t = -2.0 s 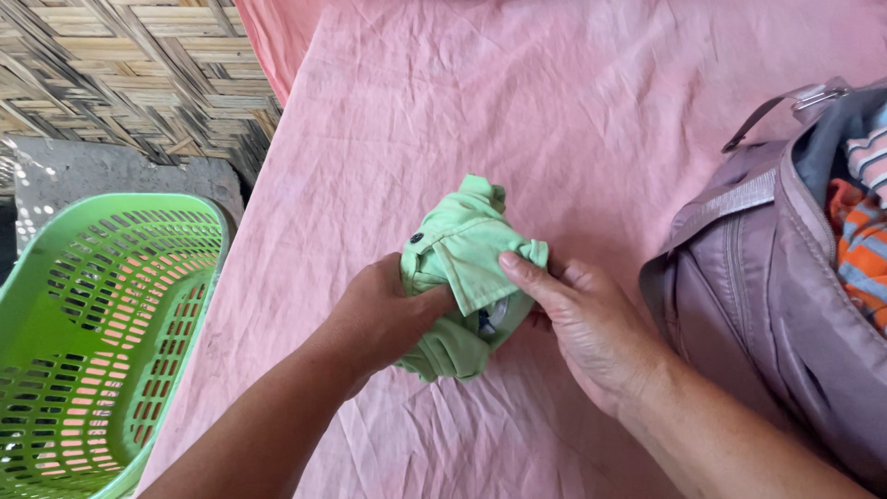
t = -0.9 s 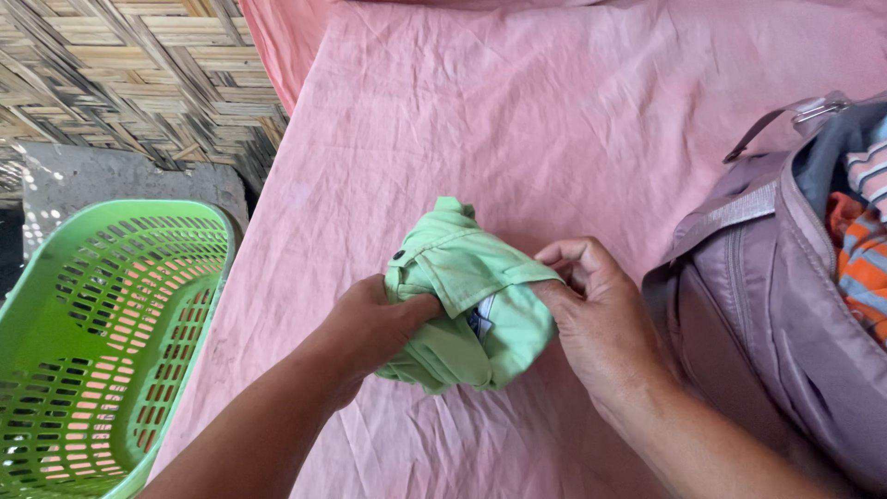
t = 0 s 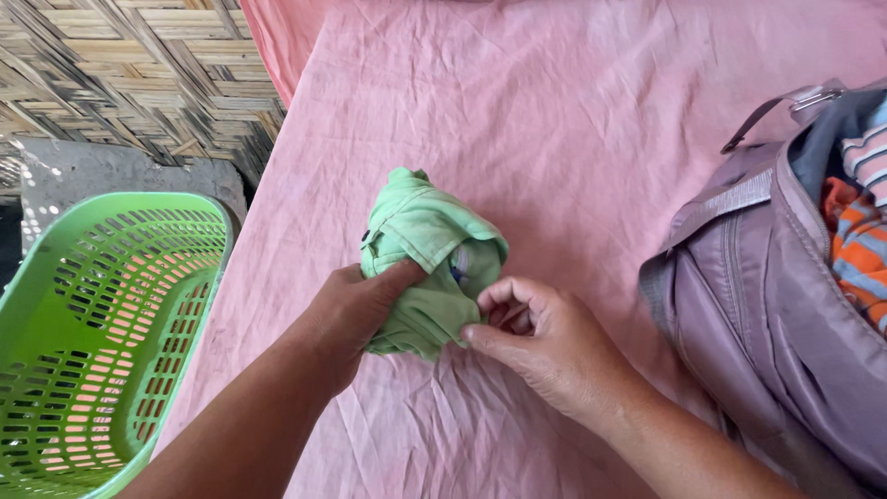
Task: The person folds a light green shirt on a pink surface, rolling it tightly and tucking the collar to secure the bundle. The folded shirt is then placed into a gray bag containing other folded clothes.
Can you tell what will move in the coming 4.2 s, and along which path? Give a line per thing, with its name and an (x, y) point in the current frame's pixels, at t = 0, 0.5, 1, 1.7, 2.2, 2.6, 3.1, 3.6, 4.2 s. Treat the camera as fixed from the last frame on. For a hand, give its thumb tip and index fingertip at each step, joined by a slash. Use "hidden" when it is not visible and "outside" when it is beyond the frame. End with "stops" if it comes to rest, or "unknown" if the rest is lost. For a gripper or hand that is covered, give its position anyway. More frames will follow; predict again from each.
light green shirt: (430, 263) (425, 262) (423, 263) (424, 269) (433, 267) (435, 256) (470, 217) (534, 194) (795, 159)
left hand: (417, 264)/(426, 278) (411, 260)/(422, 275) (413, 263)/(425, 283) (412, 265)/(424, 293) (412, 263)/(424, 291) (421, 254)/(431, 277) (469, 238)/(474, 239) (530, 251)/(540, 235) (803, 224)/(712, 188)
right hand: (465, 336)/(476, 318) (476, 322)/(473, 316) (497, 285)/(490, 282) (495, 275)/(474, 274) (509, 284)/(504, 279) (539, 260)/(550, 235) (500, 225)/(510, 183) (576, 180)/(545, 190) outside/(865, 80)

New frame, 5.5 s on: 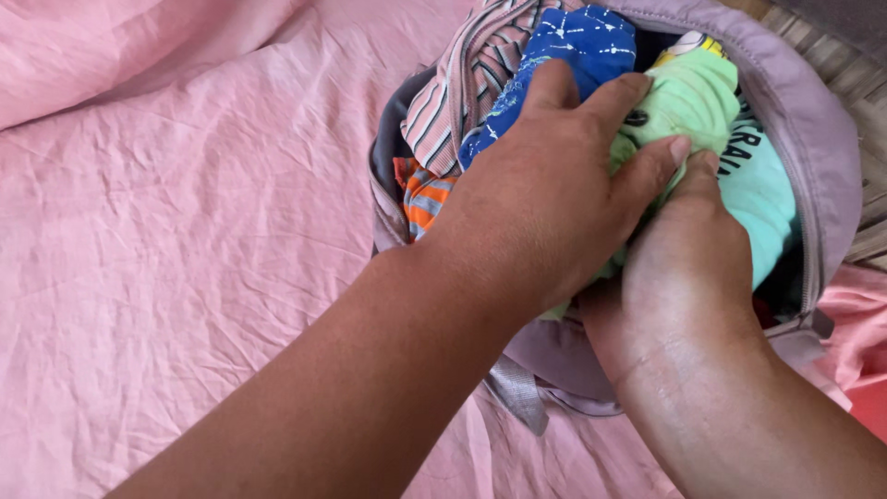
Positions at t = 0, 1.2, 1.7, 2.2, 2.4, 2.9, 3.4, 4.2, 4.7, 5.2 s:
light green shirt: (658, 146) (656, 169) (656, 146) (688, 113) (684, 97) (609, 256) stops
purple-gray zippered bag: (617, 201) (617, 201) (617, 201) (617, 201) (617, 201) (610, 199) (605, 225) (595, 211) (582, 204) (578, 208)
left hand: (684, 150)/(637, 71) (622, 209)/(639, 129) (607, 205)/(626, 112) (633, 188)/(630, 108) (586, 184)/(598, 160) (417, 220)/(421, 170) (395, 182)/(355, 166) (383, 107)/(363, 139) (405, 74)/(393, 121) (386, 72)/(370, 119)
right hand: (705, 165)/(626, 139) (631, 181)/(664, 183) (616, 187)/(673, 151) (575, 156)/(649, 138) (568, 152)/(647, 183) (521, 197)/(552, 156) (451, 164)/(467, 155) (472, 147)/(480, 100) (504, 15)/(504, 4) outside

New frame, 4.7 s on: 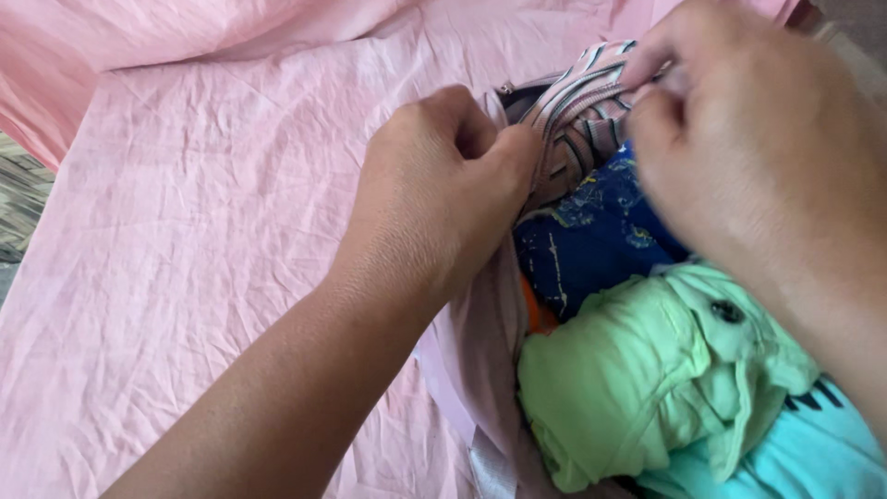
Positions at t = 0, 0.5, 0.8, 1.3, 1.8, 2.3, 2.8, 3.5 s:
purple-gray zippered bag: (658, 305) (646, 295) (625, 287) (611, 278) (623, 278) (641, 264) (634, 278) (650, 303)
left hand: (519, 136)/(488, 175) (489, 112)/(456, 152) (516, 92)/(510, 112) (521, 49)/(528, 57) (539, 48)/(549, 80) (548, 51)/(550, 68) (504, 19)/(489, 29) (489, 14)/(478, 38)
right hand: (646, 101)/(648, 88) (630, 64)/(621, 48) (543, 55)/(523, 48) (559, 60)/(554, 69) (547, 39)/(568, 49) (578, 64)/(578, 52) (618, 90)/(617, 82) (724, 258)/(724, 250)

